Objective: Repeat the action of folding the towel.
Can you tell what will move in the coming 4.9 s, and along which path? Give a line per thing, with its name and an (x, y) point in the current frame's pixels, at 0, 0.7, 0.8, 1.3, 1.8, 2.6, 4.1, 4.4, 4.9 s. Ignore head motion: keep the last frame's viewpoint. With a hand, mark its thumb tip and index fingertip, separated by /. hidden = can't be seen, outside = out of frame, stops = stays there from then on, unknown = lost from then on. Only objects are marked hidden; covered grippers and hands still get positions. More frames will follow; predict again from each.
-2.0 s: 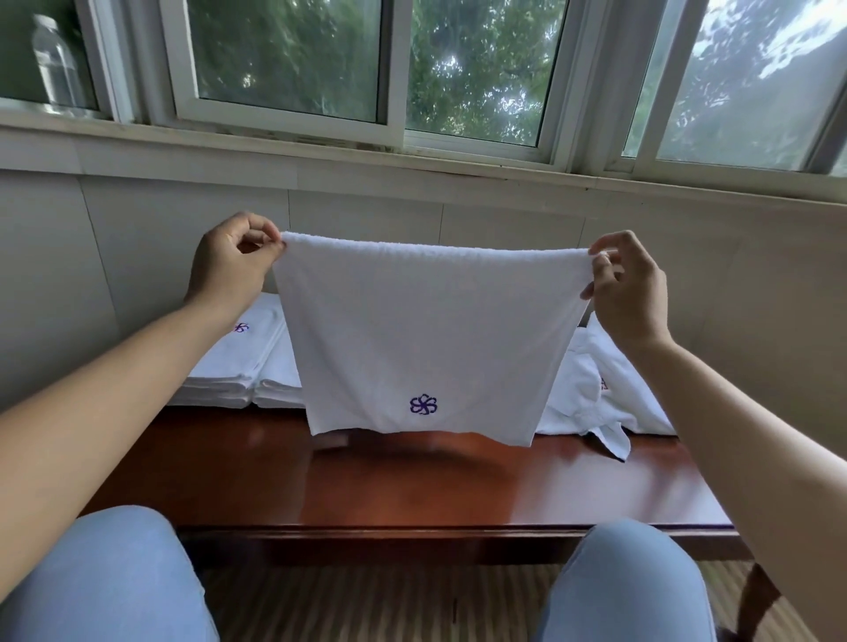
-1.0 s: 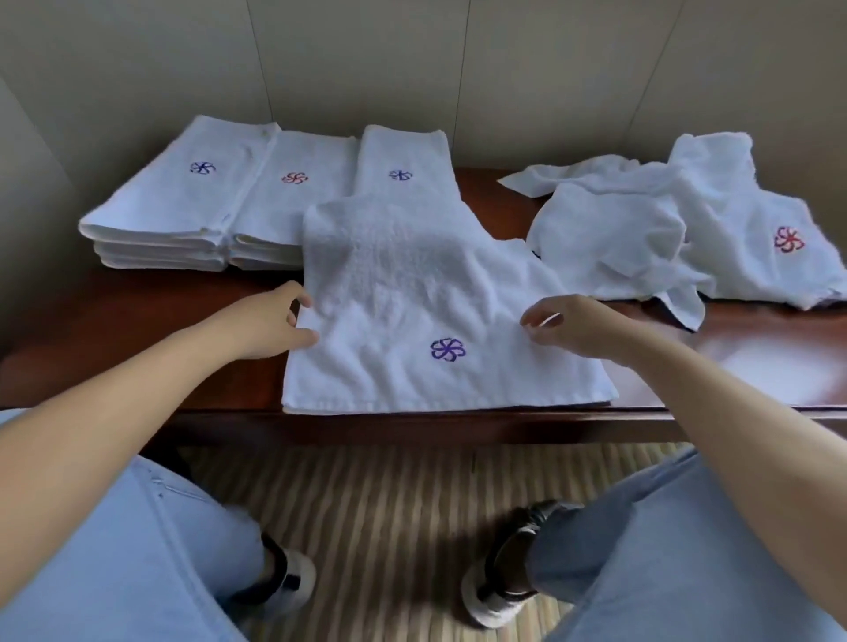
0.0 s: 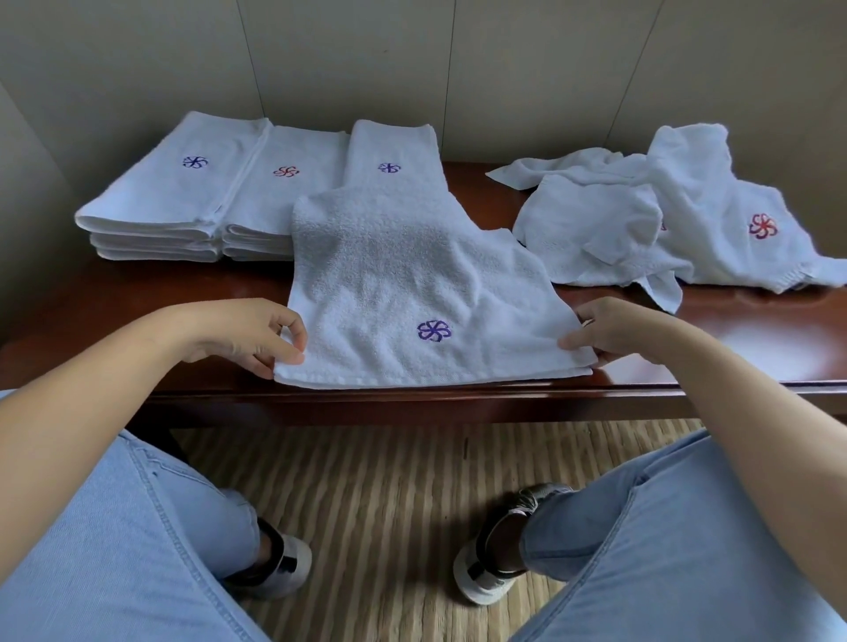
white towel with purple flower: (426, 294) (425, 294) (426, 288) (434, 228) (440, 81) (407, 291) (412, 324) stops
left hand: (299, 362)/(300, 358) (309, 365)/(305, 364) (305, 351)/(302, 353) (266, 183)/(278, 170) outside (264, 160)/(266, 182) (281, 333)/(263, 372) (386, 292)/(384, 278) (393, 295)/(398, 270)
right hand: (558, 346)/(560, 341) (571, 331)/(561, 345) (581, 325)/(568, 336) (605, 203)/(593, 189) outside (539, 170)/(529, 193) (552, 341)/(567, 334) (432, 297)/(433, 296) (402, 299)/(416, 275)

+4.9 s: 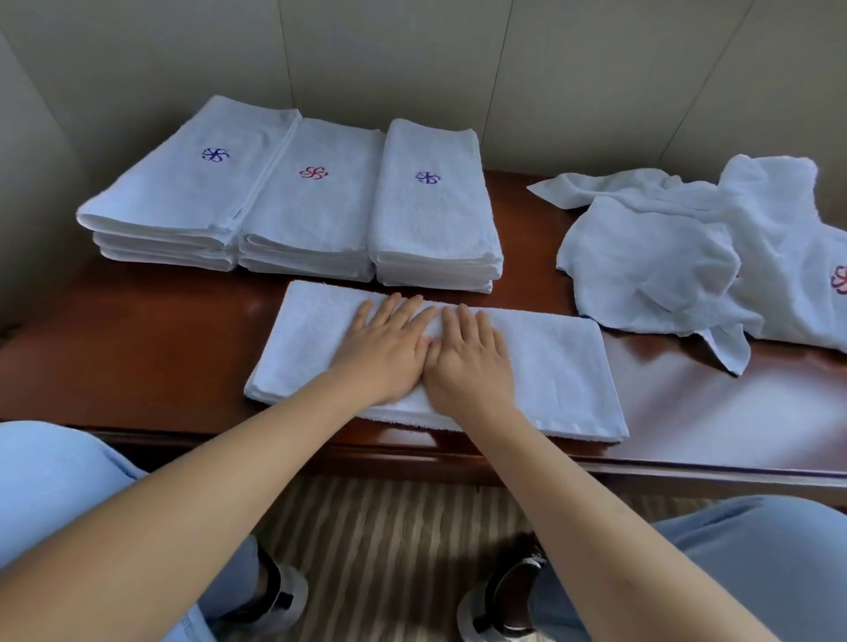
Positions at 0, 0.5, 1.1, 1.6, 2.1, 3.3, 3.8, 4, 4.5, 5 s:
white towel with purple flower: (437, 364) (437, 364) (437, 364) (437, 364) (453, 379) (482, 306) (376, 193) (304, 157) (202, 24) (291, 97)
left hand: (426, 330)/(431, 299) (420, 338)/(421, 303) (360, 332)/(349, 297) (439, 346)/(449, 323) (597, 353)/(588, 348) (551, 158)/(540, 136) outside outside outside outside
right hand: (436, 336)/(451, 306) (451, 342)/(464, 307) (529, 347)/(547, 321) (539, 364)/(555, 331) (592, 403)/(586, 363) (667, 248)/(684, 261) outside outside outside outside

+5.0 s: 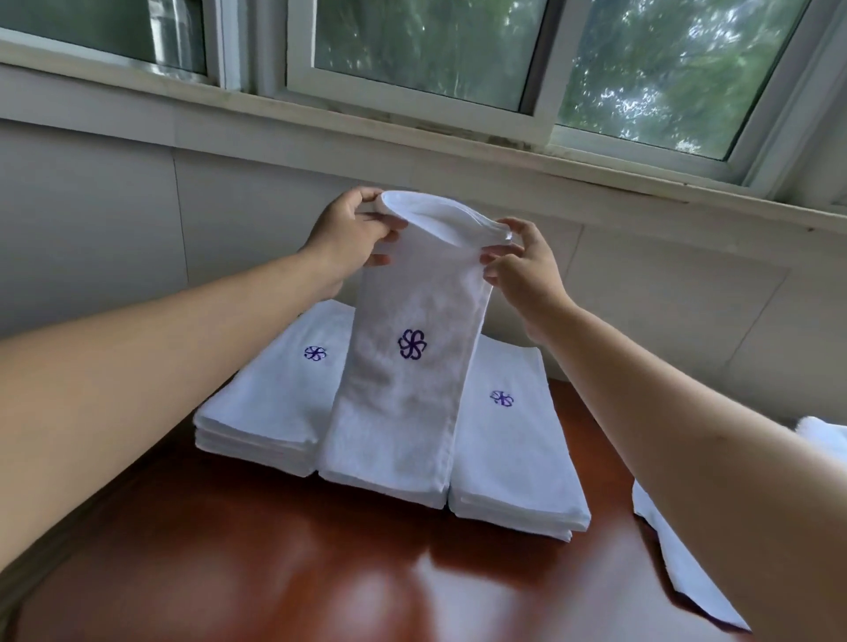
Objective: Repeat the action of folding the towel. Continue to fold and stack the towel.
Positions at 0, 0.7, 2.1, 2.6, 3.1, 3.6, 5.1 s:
white towel with purple flower: (410, 347) (398, 421) (391, 379) stops
white towel with red flower: (675, 549) (675, 549) (675, 549) (675, 549) (675, 549) (837, 543) (510, 627)
left hand: (392, 223)/(392, 197) (421, 348)/(419, 320) (481, 445)/(484, 403) (679, 525)/(673, 479) (828, 530)/(790, 496) (774, 494)/(767, 498) (490, 544)/(473, 542)
right hand: (497, 276)/(495, 228) (451, 357)/(463, 323) (484, 465)/(496, 421) (709, 546)/(712, 499) outside outside (620, 593)/(625, 596)

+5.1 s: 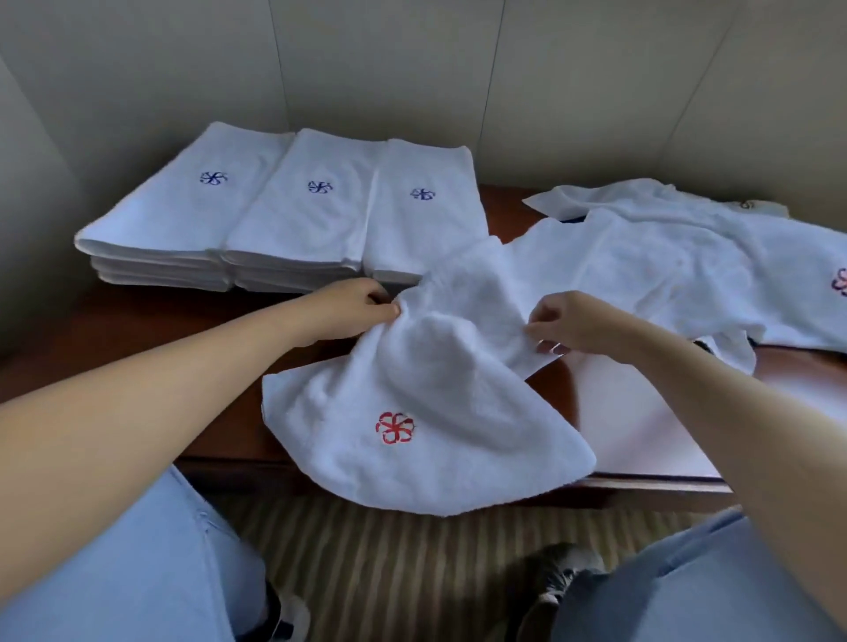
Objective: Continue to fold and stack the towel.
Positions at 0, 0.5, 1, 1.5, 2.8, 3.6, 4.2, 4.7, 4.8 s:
white towel with red flower: (437, 377) (438, 385) (455, 405) (480, 381) (547, 368) (528, 248) (472, 197) (423, 221) (417, 216)
left hand: (403, 309)/(393, 315) (416, 308)/(416, 319) (462, 359)/(453, 365) (420, 267)/(406, 273) (519, 181)/(526, 172) outside outside outside outside
right hand: (526, 331)/(531, 334) (533, 358)/(522, 336) (530, 370)/(538, 368) (650, 286)/(644, 278) (770, 213)/(763, 191) outside outside (730, 54)/(744, 66) (735, 35)/(761, 56)

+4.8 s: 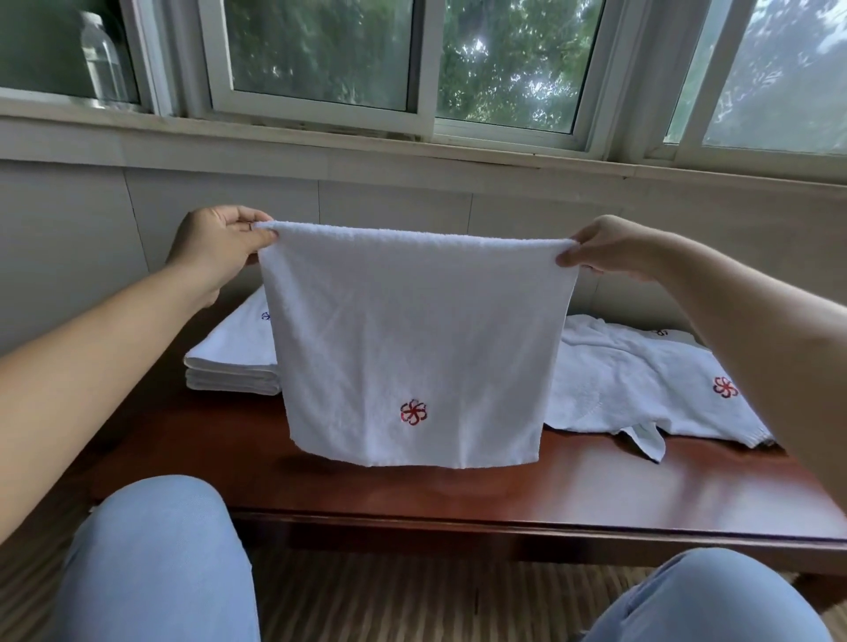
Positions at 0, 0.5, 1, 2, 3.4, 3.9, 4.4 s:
white towel with red flower: (416, 344) (423, 328) (415, 430) stops
left hand: (274, 233)/(272, 226) (257, 222)/(272, 228) (333, 348)/(344, 317) (318, 483)/(297, 482) (306, 488)/(307, 458) (289, 499)/(297, 497) (311, 502)/(290, 489)
right hand: (564, 262)/(577, 271) (609, 242)/(595, 237) (515, 367)/(503, 346) (522, 491)/(550, 494) (535, 487)/(538, 496) (539, 512)/(550, 512) (537, 516)/(557, 516)

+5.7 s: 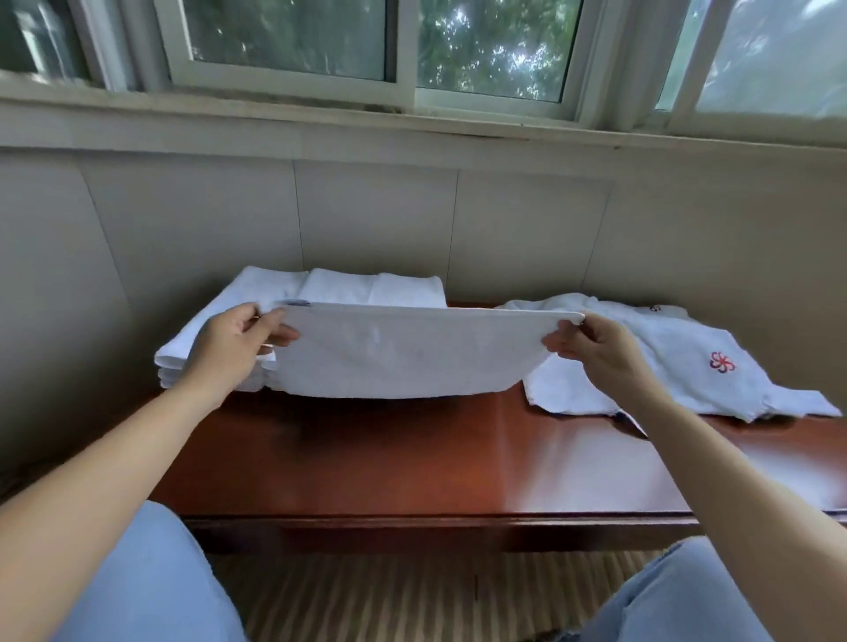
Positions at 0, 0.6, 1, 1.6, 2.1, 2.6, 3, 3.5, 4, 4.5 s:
white towel with red flower: (413, 348) (427, 349) (414, 429) (414, 437) (414, 456) (416, 460) (418, 464) (417, 451) stops
left hand: (279, 311)/(289, 325) (230, 173)/(228, 217) (295, 315)/(299, 326) (291, 361)/(285, 385) (299, 468)/(277, 496) (286, 515)/(284, 500) (291, 521)/(290, 517) (380, 443)/(384, 417) (404, 416)/(402, 390) (373, 423)/(369, 397)
right hand: (566, 324)/(552, 334) (629, 185)/(648, 219) (527, 322)/(516, 328) (526, 355)/(525, 379) (545, 461)/(545, 465) (550, 462)/(556, 460) (552, 476)/(554, 479) (431, 439)/(433, 414) (414, 420)/(417, 395) (434, 422)/(440, 400)

